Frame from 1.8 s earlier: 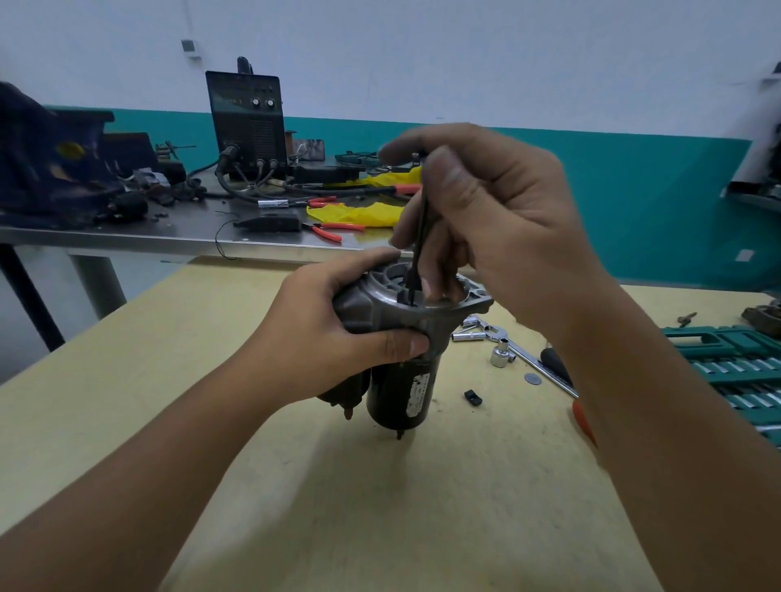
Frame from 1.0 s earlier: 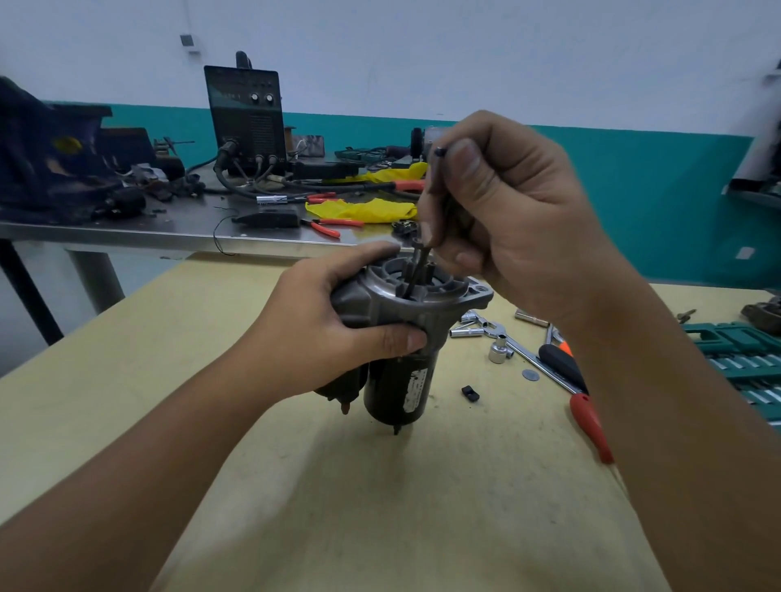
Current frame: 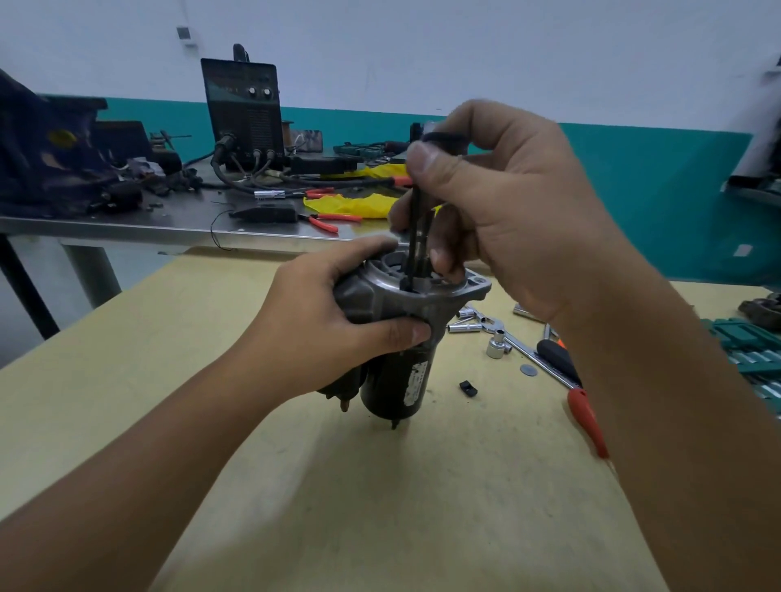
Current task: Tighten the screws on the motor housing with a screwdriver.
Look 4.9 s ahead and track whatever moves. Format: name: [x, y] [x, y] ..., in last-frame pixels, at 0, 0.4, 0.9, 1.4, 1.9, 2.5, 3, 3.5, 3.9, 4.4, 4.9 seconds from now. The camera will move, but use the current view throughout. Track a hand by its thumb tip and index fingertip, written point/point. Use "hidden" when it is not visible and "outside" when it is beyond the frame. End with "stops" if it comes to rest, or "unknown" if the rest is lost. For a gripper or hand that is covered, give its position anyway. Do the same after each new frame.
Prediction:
black L-shaped hex key: [416, 214] [417, 211] [409, 211] [416, 213] [429, 224] [441, 210] [433, 216] [428, 214] [445, 223] [450, 208] [437, 203]
right hand: [410, 156]/[426, 162] [402, 203]/[417, 202] [453, 126]/[379, 151] [417, 137]/[404, 162] [411, 140]/[418, 186] [445, 122]/[424, 135] [429, 165]/[414, 149] [431, 166]/[405, 154] [441, 136]/[434, 124] [460, 132]/[422, 142] [438, 125]/[442, 143]

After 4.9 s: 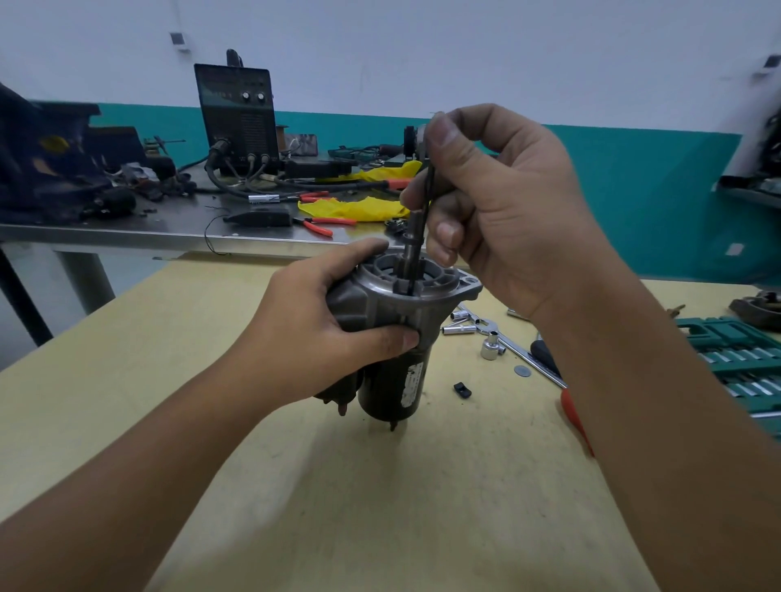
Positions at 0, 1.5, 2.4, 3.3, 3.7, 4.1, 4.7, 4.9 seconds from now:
black and silver starter motor: [395, 336] [396, 334] [408, 351] [394, 346] [400, 349] [396, 337] [391, 332] [396, 338]
black L-shaped hex key: [426, 207] [416, 215] [458, 230] [408, 214] [414, 217] [411, 204] [426, 210] [429, 216]
left hand: [410, 347]/[392, 238] [417, 348]/[392, 235] [368, 289]/[387, 252] [395, 326]/[355, 255] [411, 330]/[367, 262] [400, 312]/[355, 265] [407, 319]/[351, 257] [414, 331]/[354, 258]
right hand: [425, 131]/[430, 148] [404, 140]/[400, 162] [466, 172]/[450, 195] [409, 154]/[402, 173] [416, 147]/[402, 154] [411, 143]/[397, 143] [420, 152]/[410, 156] [423, 154]/[407, 150]

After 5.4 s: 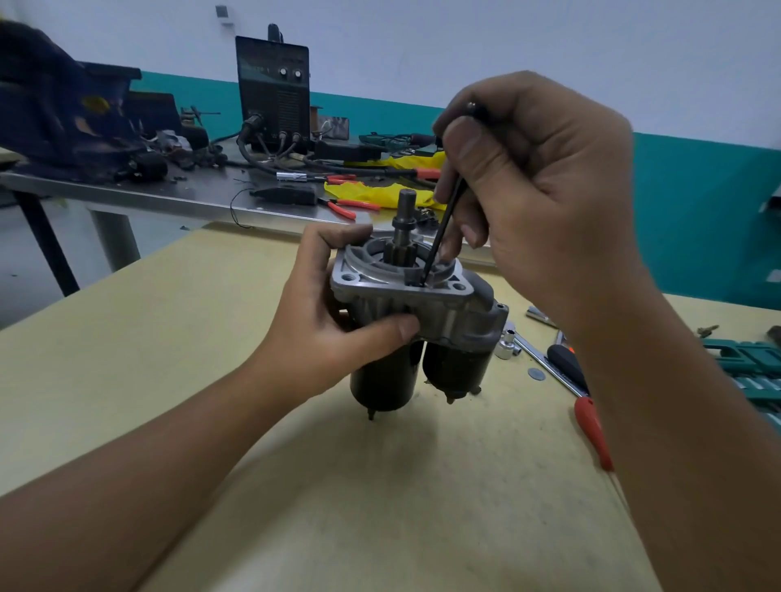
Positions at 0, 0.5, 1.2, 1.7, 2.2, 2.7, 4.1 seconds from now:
black L-shaped hex key: [455, 198] [455, 197] [434, 202] [428, 194] [434, 190] stops
left hand: [410, 320]/[371, 233] [410, 323]/[371, 232] [420, 326]/[372, 233] [408, 325]/[355, 230] [408, 323]/[358, 230] [410, 321]/[363, 230] [417, 325]/[366, 231]
right hand: [454, 130]/[437, 120] [459, 130]/[439, 115] [411, 170]/[419, 166] [410, 183]/[415, 189] [409, 203]/[410, 197] [392, 204]/[425, 205] [399, 223]/[410, 225]

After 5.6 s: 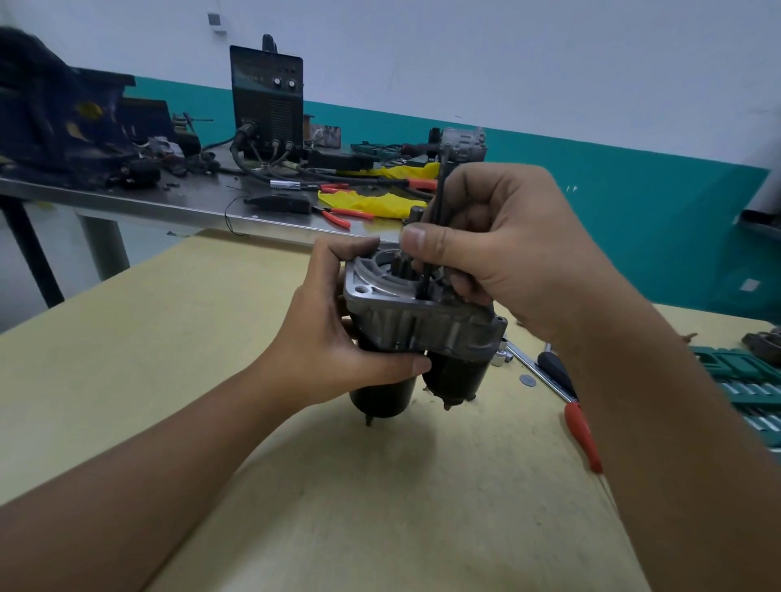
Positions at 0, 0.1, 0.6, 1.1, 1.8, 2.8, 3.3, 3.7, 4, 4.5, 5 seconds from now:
black and silver starter motor: [411, 332] [411, 333] [410, 332] [421, 338] [404, 330] [400, 325] [398, 324] [393, 325] [396, 329] [391, 340] [394, 371]
black L-shaped hex key: [436, 214] [435, 215] [440, 217] [451, 227] [428, 229] [448, 222] [469, 208] [457, 206] [448, 199] [430, 197] [442, 222]
left hand: [419, 359]/[376, 241] [419, 357]/[376, 242] [418, 360]/[376, 242] [434, 362]/[396, 244] [417, 353]/[372, 242] [407, 342]/[360, 244] [401, 325]/[374, 253] [408, 341]/[367, 259] [416, 352]/[365, 264] [375, 310]/[364, 263] [391, 317]/[385, 272]
right hand: [403, 239]/[425, 232] [398, 239]/[419, 223] [453, 160]/[417, 136] [448, 159]/[447, 157] [409, 177]/[454, 148] [449, 179]/[468, 160] [497, 148]/[502, 131] [487, 152]/[489, 135] [467, 154]/[462, 131] [431, 185]/[439, 124] [429, 214]/[465, 158]

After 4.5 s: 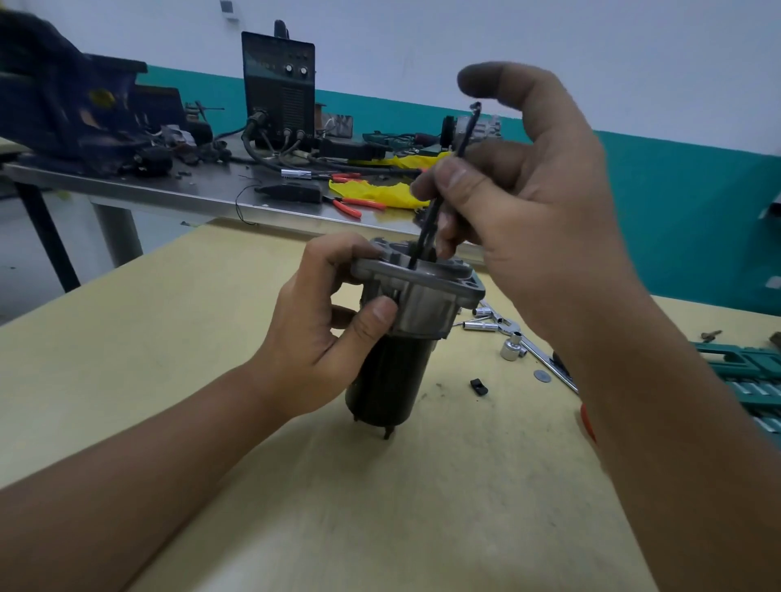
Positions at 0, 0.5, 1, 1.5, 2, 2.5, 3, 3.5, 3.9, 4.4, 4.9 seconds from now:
black and silver starter motor: [403, 332] [405, 364] [404, 359] [413, 366] [411, 365] [410, 362] [403, 356] [403, 356] [408, 363] stops
black L-shaped hex key: [447, 181] [457, 209] [463, 224] [477, 223] [465, 220] [472, 217] [472, 218] [475, 209] [474, 220] [476, 223] [485, 217]
left hand: [386, 300]/[376, 250] [403, 308]/[398, 260] [394, 306]/[396, 260] [415, 320]/[410, 264] [401, 310]/[411, 266] [400, 317]/[406, 265] [391, 312]/[395, 260] [390, 311]/[397, 260] [399, 316]/[405, 263] [403, 321]/[410, 266] [420, 356]/[411, 263]
right hand: [448, 168]/[458, 100] [445, 200]/[484, 140] [451, 214]/[460, 186] [461, 212]/[463, 170] [452, 212]/[462, 173] [458, 211]/[464, 174] [458, 207]/[469, 171] [468, 197]/[480, 163] [458, 212]/[464, 176] [461, 217]/[465, 181] [476, 218]/[478, 172]

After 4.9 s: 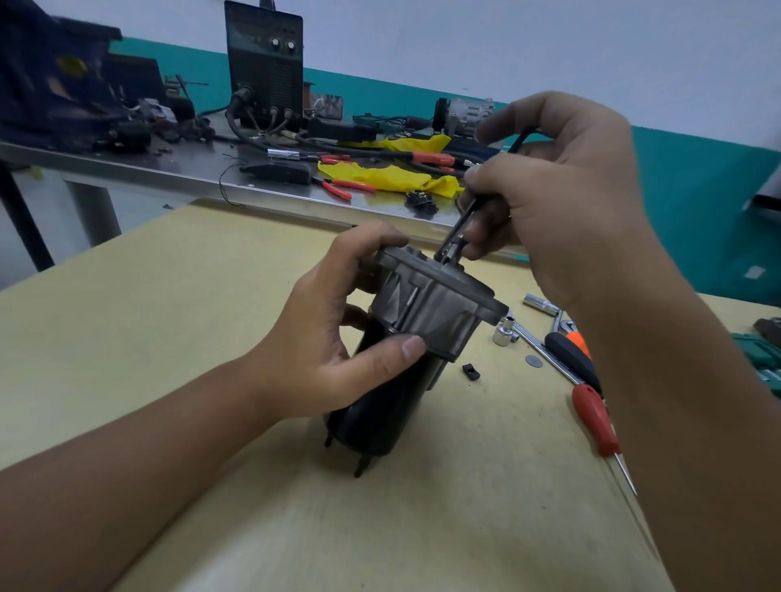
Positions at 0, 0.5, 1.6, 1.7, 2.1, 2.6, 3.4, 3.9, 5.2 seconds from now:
black L-shaped hex key: [483, 193] [478, 205] [462, 199] [460, 202] [463, 189] [457, 189] [459, 186] [450, 187] [470, 179]
left hand: [414, 338]/[405, 240] [412, 307]/[434, 249] [397, 297]/[413, 243] [402, 298]/[418, 242] [408, 303]/[432, 238] [404, 345]/[430, 251] [401, 344]/[425, 247] [399, 338]/[423, 238] [393, 329]/[424, 239]
right hand: [473, 193]/[477, 144] [469, 195]/[471, 154] [444, 186]/[462, 152] [440, 186]/[467, 149] [437, 184]/[452, 158] [434, 191]/[446, 192] [434, 191]/[448, 193] [429, 199]/[435, 197] [457, 189]/[447, 186]

